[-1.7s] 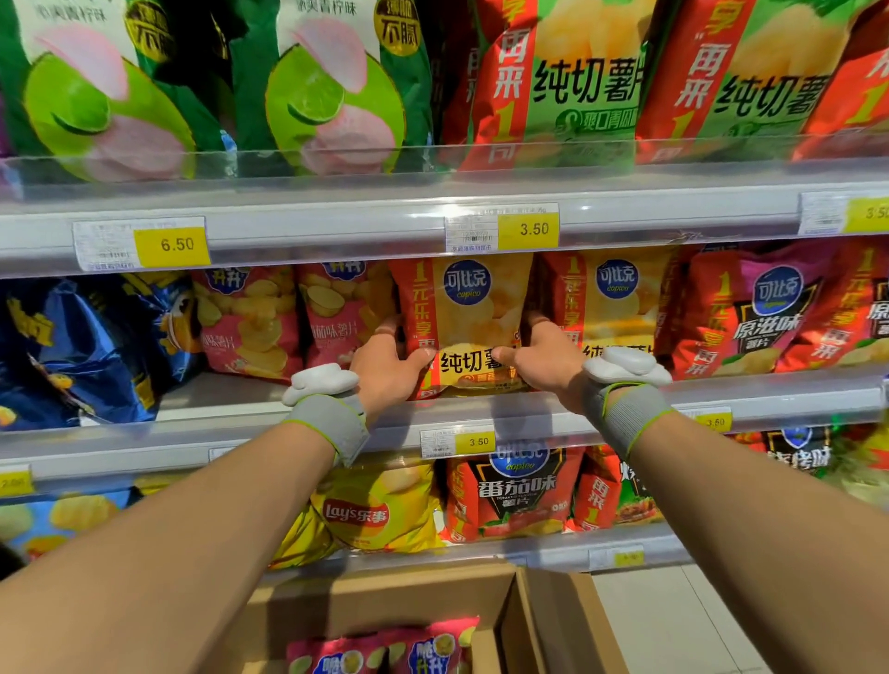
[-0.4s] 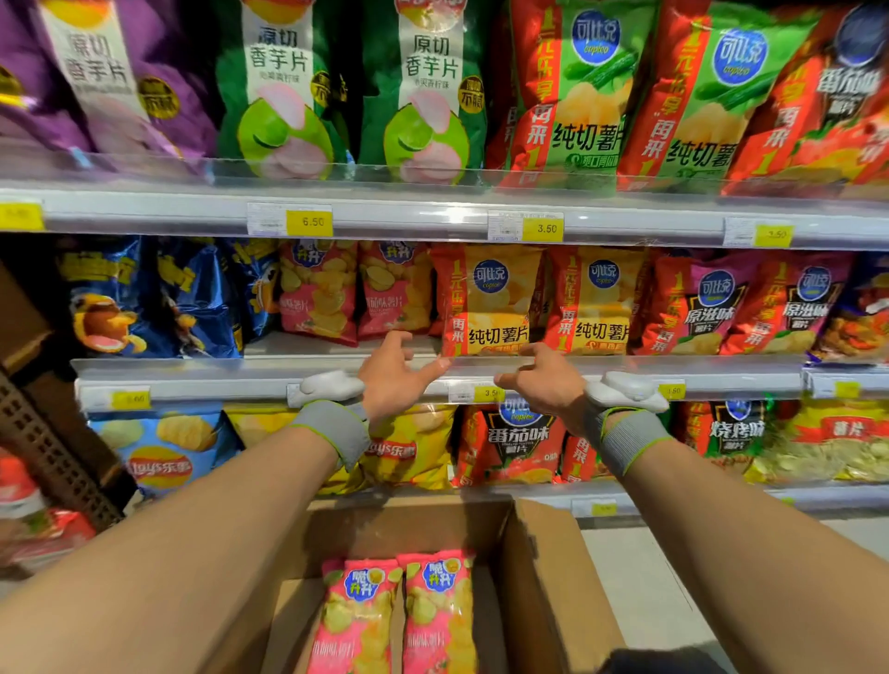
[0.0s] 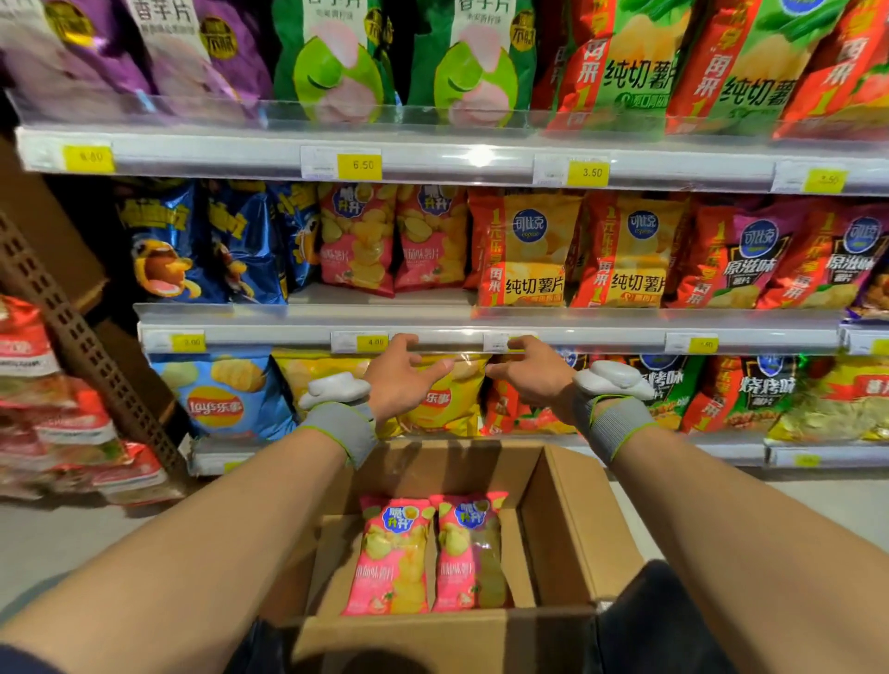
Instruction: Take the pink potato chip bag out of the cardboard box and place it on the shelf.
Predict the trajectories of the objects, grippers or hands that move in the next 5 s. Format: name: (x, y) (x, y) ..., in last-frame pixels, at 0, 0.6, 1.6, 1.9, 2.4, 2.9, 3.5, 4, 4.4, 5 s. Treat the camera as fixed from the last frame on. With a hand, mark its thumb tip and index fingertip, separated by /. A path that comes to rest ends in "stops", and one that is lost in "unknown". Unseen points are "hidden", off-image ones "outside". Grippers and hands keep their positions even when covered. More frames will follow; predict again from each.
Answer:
pink potato chip bag: (469, 552) (469, 552) (475, 565) (476, 570) (472, 565) (470, 527) (453, 466) (439, 404) (433, 341) (422, 265)
left hand: (451, 358)/(417, 340) (418, 433)/(393, 424) (447, 510)/(434, 516) (460, 529)/(445, 540) (453, 526)/(439, 530) (447, 497)/(429, 497) (438, 440)/(422, 435) (416, 374)/(398, 374) (405, 307)/(391, 308) (403, 246)/(383, 236)
right hand: (483, 366)/(505, 346) (441, 454)/(462, 434) (484, 512)/(502, 514) (477, 534)/(492, 535) (480, 528)/(490, 526) (481, 501)/(484, 500) (470, 443)/(472, 433) (459, 377)/(458, 377) (447, 305)/(460, 306) (444, 275)/(453, 260)

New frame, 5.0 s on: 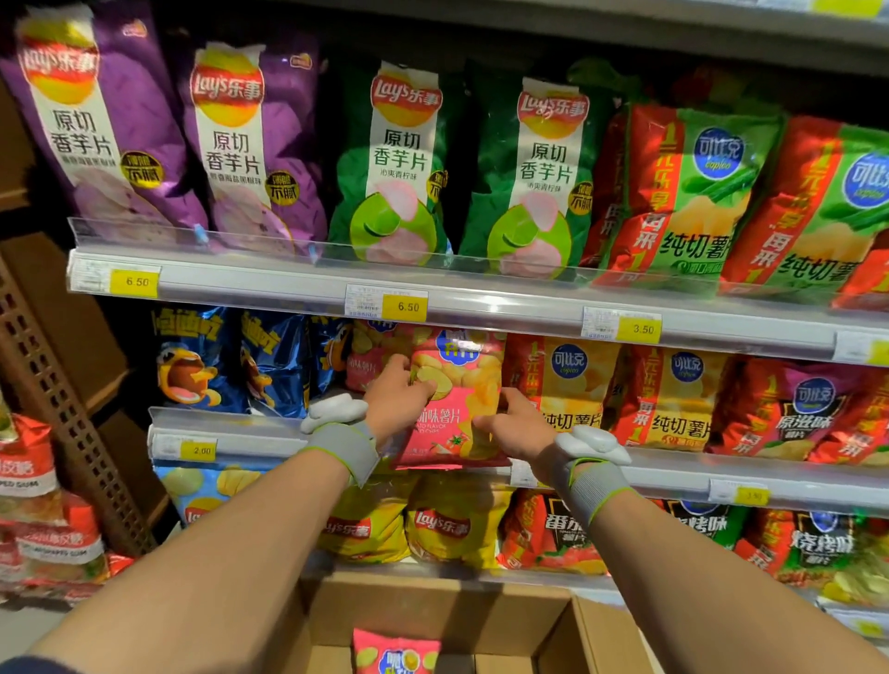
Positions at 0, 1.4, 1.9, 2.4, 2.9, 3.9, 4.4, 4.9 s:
pink potato chip bag: (453, 397) (464, 378) stops
pink potato chip bag: (396, 656) (396, 656) (396, 656) (396, 656) (396, 656) outside outside outside
left hand: (437, 388)/(416, 369) (444, 392)/(421, 382) (445, 419)/(408, 382) (439, 511)/(411, 480) (422, 583)/(397, 560) (393, 650)/(375, 640) (374, 671)/(361, 662) (371, 668)/outside
right hand: (478, 419)/(486, 397) (479, 401)/(493, 405) (484, 427)/(502, 415) (465, 518)/(480, 501) (443, 594)/(454, 605) (425, 673)/outside outside outside

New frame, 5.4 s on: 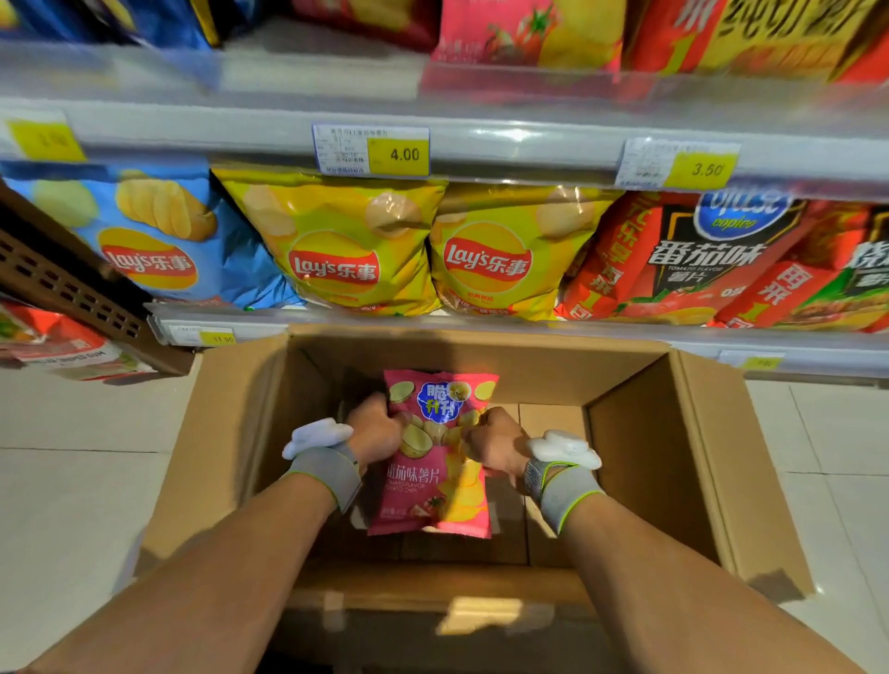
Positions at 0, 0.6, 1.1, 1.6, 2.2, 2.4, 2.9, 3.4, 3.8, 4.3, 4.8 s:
pink potato chip bag: (435, 452) (442, 378) (429, 291) (415, 207) (396, 141) (404, 128) (392, 93) (390, 44) (392, 18) (387, 31) (380, 25)
left hand: (410, 408)/(398, 403) (400, 353)/(387, 354) (343, 234)/(327, 252) (256, 12)/(247, 66) outside outside outside outside outside outside outside
right hand: (460, 430)/(466, 434) (481, 398)/(475, 398) (480, 286)/(490, 275) (420, 74)/(433, 100) (359, 66)/(390, 53) (368, 50)/(390, 41) outside outside outside (378, 10)/(401, 9) (361, 18)/outside

